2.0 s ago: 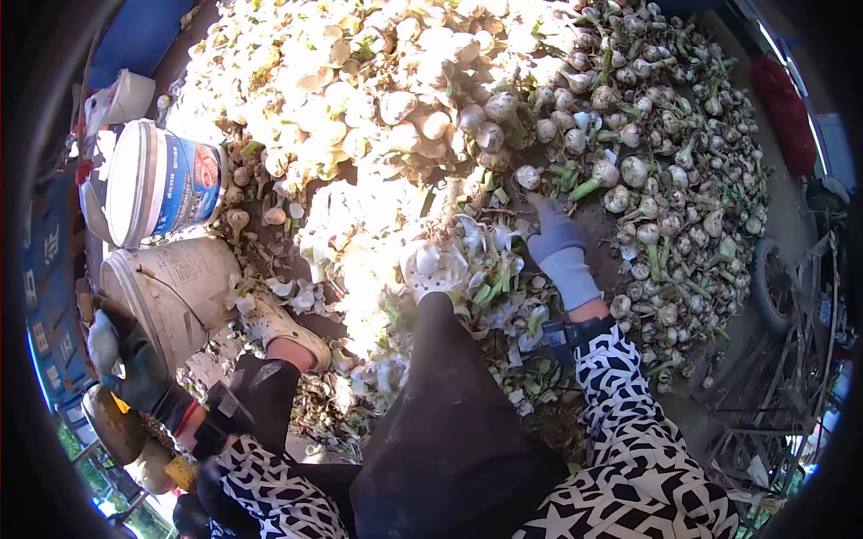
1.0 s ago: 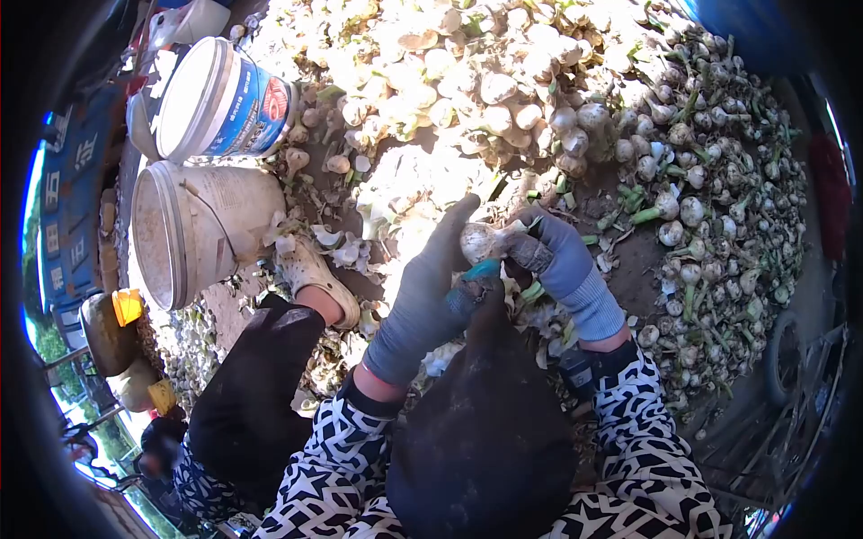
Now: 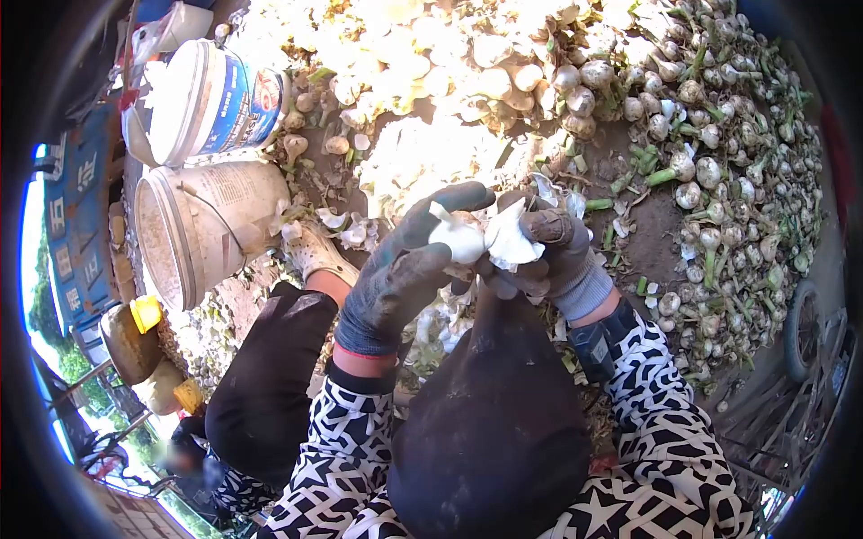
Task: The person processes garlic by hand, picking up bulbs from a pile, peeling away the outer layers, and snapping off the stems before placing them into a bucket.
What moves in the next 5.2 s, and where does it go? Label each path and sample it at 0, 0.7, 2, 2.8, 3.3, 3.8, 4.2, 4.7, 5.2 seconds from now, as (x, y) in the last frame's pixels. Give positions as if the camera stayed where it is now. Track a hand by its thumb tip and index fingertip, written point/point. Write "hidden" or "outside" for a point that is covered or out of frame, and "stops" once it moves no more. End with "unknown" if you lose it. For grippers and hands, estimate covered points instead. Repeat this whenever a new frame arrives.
garlic bulb: (460, 239) (452, 234) (430, 218) hidden hidden hidden hidden hidden hidden
garlic bulb with green stem: (581, 101) (581, 101) (581, 101) (530, 166) (497, 207) (484, 209) (470, 214) (457, 230) (432, 237)
left hand: (442, 241)/(478, 207) (453, 224)/(475, 199) (407, 196)/(433, 181) (522, 183)/(514, 160) (502, 228)/(480, 170) (474, 190)/(479, 168) (434, 197)/(442, 159) (395, 171)/(455, 173) (414, 218)/(430, 181)
right hand: (539, 224)/(508, 233) (466, 256)/(485, 240) (457, 223)/(459, 205) (536, 183)/(558, 145) (524, 195)/(519, 195) (518, 224)/(498, 245) (483, 225)/(479, 240) (469, 280)/(459, 281) (540, 227)/(522, 227)

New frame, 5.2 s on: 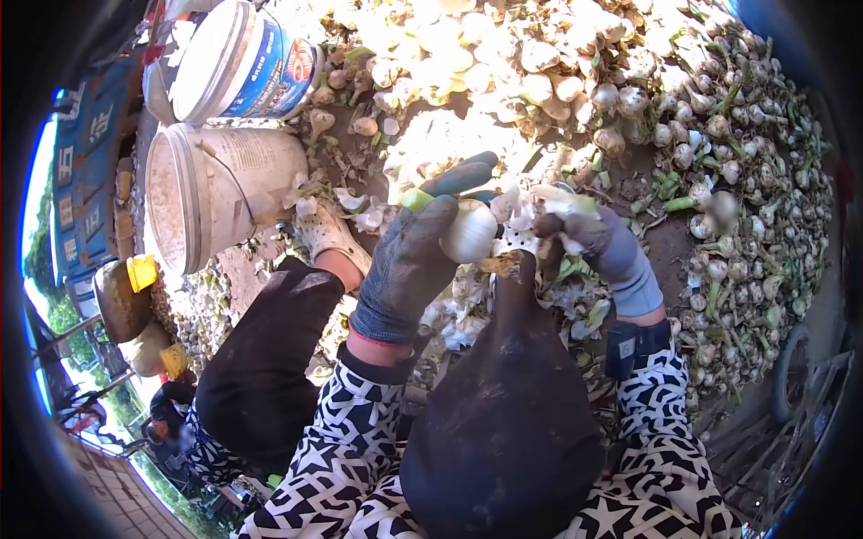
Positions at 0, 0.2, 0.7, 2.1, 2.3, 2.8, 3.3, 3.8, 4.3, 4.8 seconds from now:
garlic bulb with green stem: (467, 230) (468, 232) (451, 235) (453, 245) (452, 248) (372, 222) (161, 206) hidden hidden hidden
garlic bulb with green stem: (608, 140) (608, 140) (608, 140) (608, 140) (608, 140) (608, 140) (610, 142) (527, 193) (493, 218) (365, 214)
left hand: (463, 208)/(479, 174) (443, 199)/(485, 171) (434, 186)/(465, 175) (431, 190)/(482, 197) (452, 202)/(484, 206) (358, 182)/(376, 160) (234, 186)/(278, 154) (540, 215)/(513, 166) (506, 244)/(491, 194) (375, 194)/(370, 170)
right hand: (571, 235)/(553, 233) (521, 255)/(525, 207) (517, 223)/(519, 191) (462, 229)/(477, 256) (468, 231)/(479, 261) (490, 278)/(486, 277) (603, 158)/(618, 141) (546, 217)/(558, 180) (529, 216)/(516, 204) (488, 217)/(476, 224)

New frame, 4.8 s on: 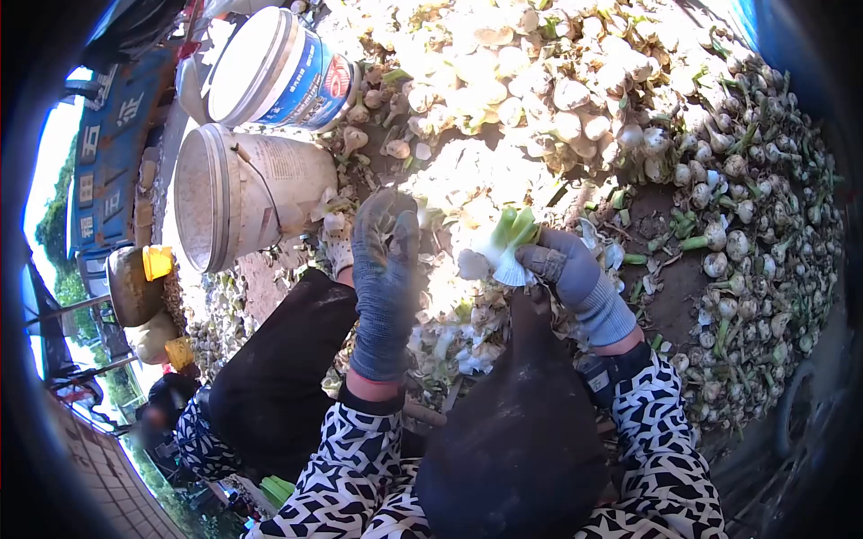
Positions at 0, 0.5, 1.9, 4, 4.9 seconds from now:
garlic bulb with green stem: (401, 237) (475, 256) (453, 218) hidden hidden
garlic bulb with green stem: hidden hidden hidden (519, 263) (464, 224)
left hand: (414, 220)/(408, 196) (467, 253)/(474, 235) (424, 214)/(452, 209) (519, 267)/(515, 218) (428, 197)/(448, 188)
right hand: (517, 250)/(504, 255) (569, 231)/(543, 231) (480, 236)/(492, 215) (553, 265)/(535, 257) (629, 342)/(618, 296)

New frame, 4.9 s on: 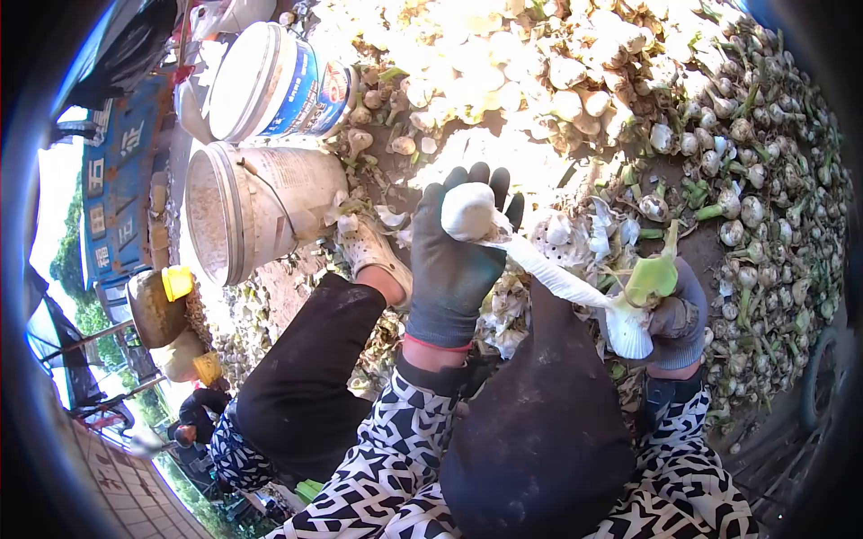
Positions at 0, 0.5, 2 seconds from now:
garlic bulb with green stem: (654, 208) (654, 208) (544, 223)
left hand: (432, 189)/(450, 177) (447, 188)/(466, 178) (553, 249)/(535, 191)
right hand: (646, 317)/(632, 270) (489, 216)/(491, 229) (570, 213)/(561, 198)

